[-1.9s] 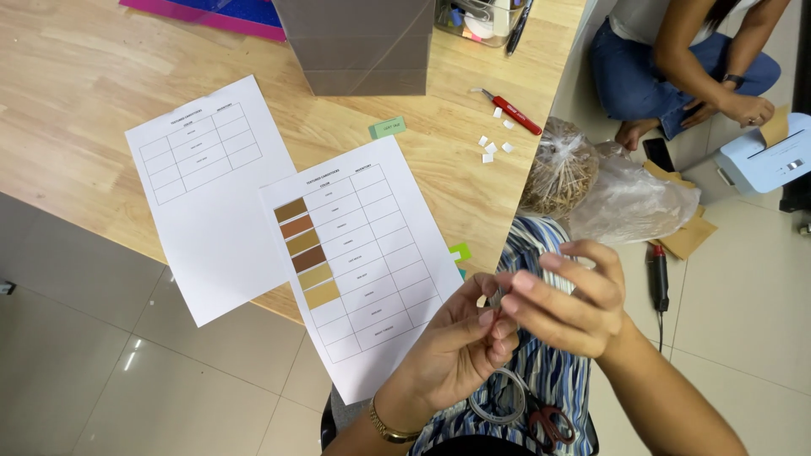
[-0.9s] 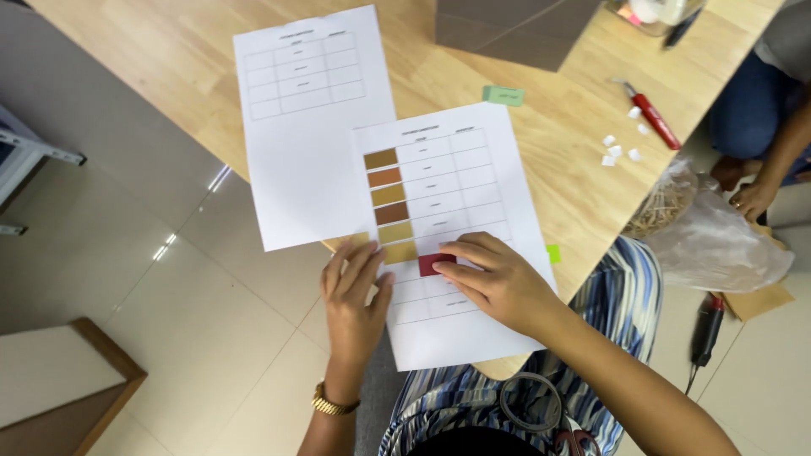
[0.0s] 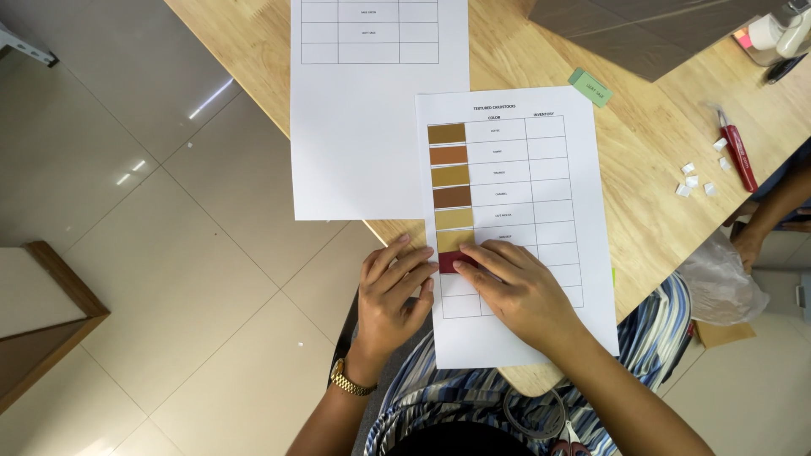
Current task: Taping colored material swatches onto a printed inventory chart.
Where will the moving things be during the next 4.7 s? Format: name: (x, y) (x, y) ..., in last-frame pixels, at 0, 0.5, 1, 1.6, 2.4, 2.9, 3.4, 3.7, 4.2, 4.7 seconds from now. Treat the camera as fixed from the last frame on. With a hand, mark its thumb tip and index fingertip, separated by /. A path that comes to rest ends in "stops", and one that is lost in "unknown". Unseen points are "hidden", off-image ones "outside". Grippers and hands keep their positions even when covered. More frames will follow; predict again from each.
printed chart with color swatches: (513, 229) (513, 229) (513, 229) (516, 229) (534, 195) (521, 251) (526, 241) stops
lime green swatch: (613, 275) (613, 275) (613, 275) (613, 275) (613, 275) (667, 299) (635, 384) (645, 374) (639, 372) (633, 366)
left hand: (430, 277)/(438, 265) (427, 279)/(440, 268) (428, 279)/(445, 267) (480, 372)/(492, 313) (437, 330)/(464, 316) (480, 399)/(489, 367) (624, 393)/(635, 377) (632, 394)/(641, 365) (634, 389)/(646, 363) (631, 384)/(641, 356)
right hand: (475, 269)/(455, 264) (476, 270)/(455, 264) (467, 277)/(455, 264) (663, 277)/(657, 259) (620, 306)/(620, 286) (665, 302)/(687, 297) (625, 389)/(667, 380) (641, 383)/(663, 377) (659, 379)/(656, 375) (642, 380)/(650, 367)

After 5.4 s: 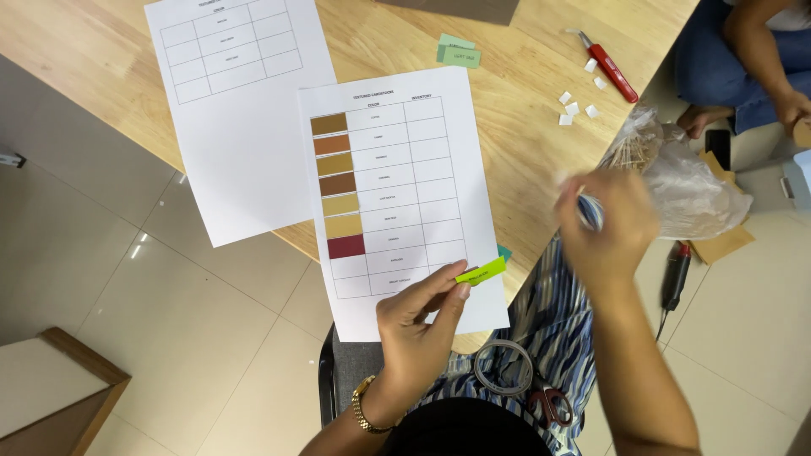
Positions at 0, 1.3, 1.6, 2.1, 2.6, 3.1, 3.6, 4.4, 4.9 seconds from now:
printed chart with color swatches: (402, 205) (409, 183) (403, 172) (405, 169) (405, 169) (405, 169) (415, 177) (441, 179) (478, 209)
lime green swatch: (480, 271) (382, 261) (379, 248) (375, 246) (377, 247) (384, 247) (397, 259) stops
teal swatch: (504, 253) (504, 253) hidden hidden hidden hidden hidden (549, 251) (538, 325)
left hand: (465, 291)/(461, 265) (357, 301)/(350, 290) (343, 279)/(341, 267) (341, 265)/(339, 250) (340, 265)/(342, 249) (341, 267)/(352, 248) (413, 335)/(390, 268) (407, 319)/(414, 303) (524, 338)/(522, 303)
right hand: (574, 180)/(566, 188) (373, 269)/(365, 267) (371, 251)/(359, 252) (369, 249)/(358, 246) (367, 246)/(355, 245) (375, 248)/(371, 247) (536, 225)/(512, 223) (542, 258)/(552, 243) (552, 311)/(564, 305)

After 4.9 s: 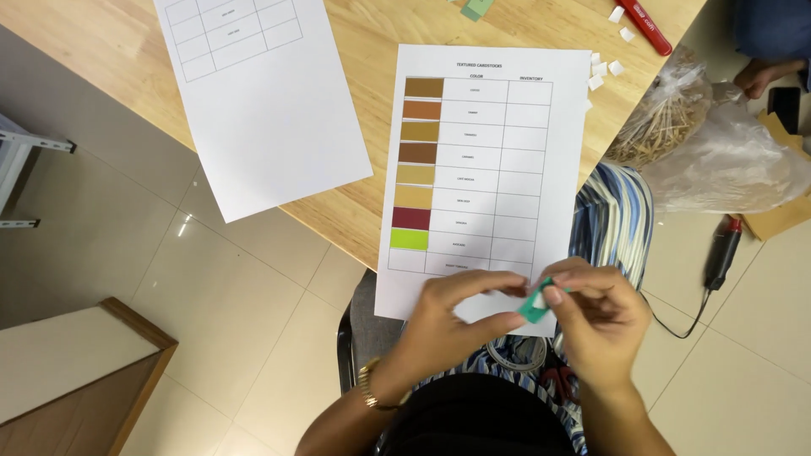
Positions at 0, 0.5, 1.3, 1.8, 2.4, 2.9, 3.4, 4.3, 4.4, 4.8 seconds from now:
printed chart with color swatches: (479, 187) (479, 187) (479, 187) (479, 187) (479, 187) (479, 187) (484, 174) (487, 149) stops
teal swatch: (537, 301) (534, 268) (516, 270) (512, 269) (453, 246) (484, 246) (446, 247) (435, 250) stops
left hand: (519, 315)/(519, 279) (527, 294)/(524, 252) (519, 283)/(514, 239) (514, 281)/(505, 235) (440, 259)/(436, 237) (462, 251)/(465, 248) (388, 285)/(390, 267) (410, 286)/(411, 261) stops
right hand: (553, 288)/(565, 281) (537, 278)/(546, 270) (535, 275)/(531, 268) (527, 269)/(528, 274) (624, 69)/(620, 71) (486, 253)/(488, 231) (441, 258)/(431, 247) (432, 253)/(416, 249) stops

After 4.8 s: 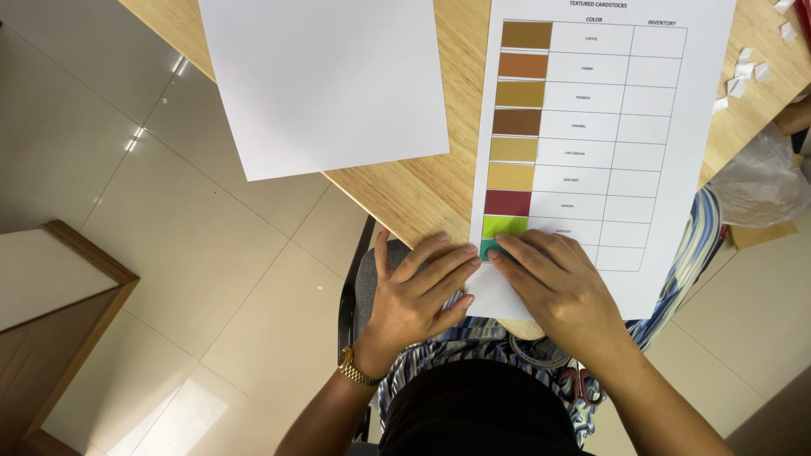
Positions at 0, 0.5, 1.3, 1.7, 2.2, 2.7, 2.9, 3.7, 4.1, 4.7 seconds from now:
printed chart with color swatches: (593, 149) (592, 150) (590, 159) (573, 230) (683, 225) outside hidden hidden hidden hidden
printed chart with short empty table: (326, 72) (326, 72) (326, 72) (326, 72) (326, 72) (326, 72) (326, 72) (326, 72) (332, 8) (442, 186)
teal swatch: (492, 250) (490, 247) (494, 248) (499, 294) (499, 294) (499, 294) (499, 294) hidden hidden hidden
sage green labeled swatch: outside outside outside outside outside outside outside outside outside (603, 3)
left hand: (474, 291)/(480, 265) (480, 288)/(486, 259) (492, 306)/(491, 261) (488, 338)/(496, 344) (618, 303)/(597, 186) unknown
right hand: (510, 263)/(493, 258) (510, 261)/(495, 256) (534, 267)/(528, 255) (648, 257)/(648, 251) (768, 294)/(768, 257) (698, 290)/(685, 257) (707, 295)/(693, 273) (705, 300)/(693, 283) (698, 255)/(717, 231) (596, 68)/(604, 15)

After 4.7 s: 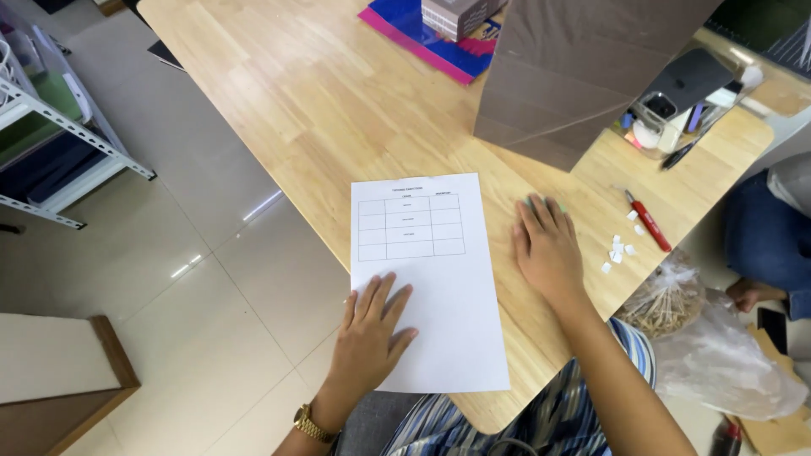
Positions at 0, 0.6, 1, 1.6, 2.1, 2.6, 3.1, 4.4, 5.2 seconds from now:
printed chart with short empty table: (424, 281) (447, 287) (453, 277) stops
sage green labeled swatch: (526, 201) (549, 312) stops
roll of double-sided tape: (509, 448) (509, 448) outside outside outside outside outside (570, 453) outside
left hand: (415, 327)/(408, 287) (449, 347)/(455, 314) outside outside outside/(522, 450) outside outside/(609, 443) outside/(584, 402) outside/(602, 415)
right hand: (518, 229)/(521, 205) (600, 390)/(603, 367) outside outside outside outside outside outside outside

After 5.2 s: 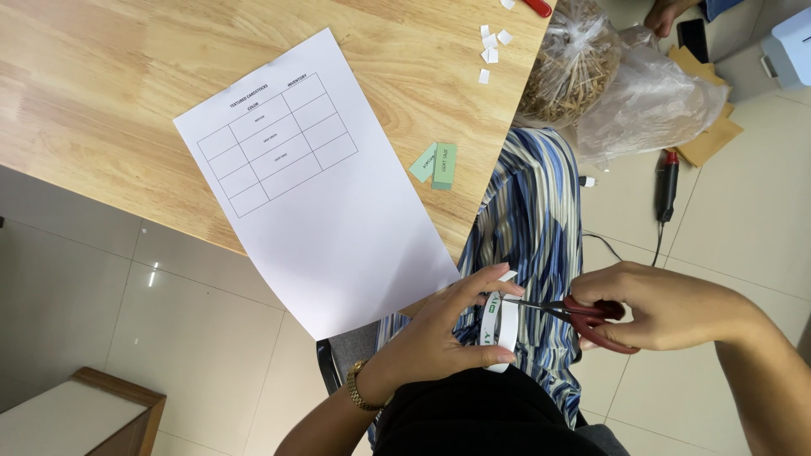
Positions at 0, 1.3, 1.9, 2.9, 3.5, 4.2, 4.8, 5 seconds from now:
sage green labeled swatch: (444, 166) (444, 166) (444, 166) (444, 166) (444, 166) (444, 166) (464, 175) (480, 170)
roll of double-sided tape: (499, 329) (500, 318) (472, 389) (474, 390) (467, 396) (372, 311) (404, 211) (404, 206)
red-handled scissors: (577, 315) (549, 288) (528, 375) (552, 369) (535, 190) (396, 40) stops
left hand: (512, 358)/(508, 265) (511, 338)/(440, 255) (484, 382)/(440, 284) (496, 388)/(484, 298) (482, 380)/(474, 294) (354, 301)/(352, 211) (392, 186)/(384, 124) (390, 180)/(382, 118)
right hand: (586, 332)/(601, 337) (503, 300)/(527, 285) (509, 390)/(494, 346) (550, 401)/(572, 388) (515, 197)/(540, 210) (441, 172)/(436, 136) (470, 173)/(481, 148) (485, 169)/(499, 146)

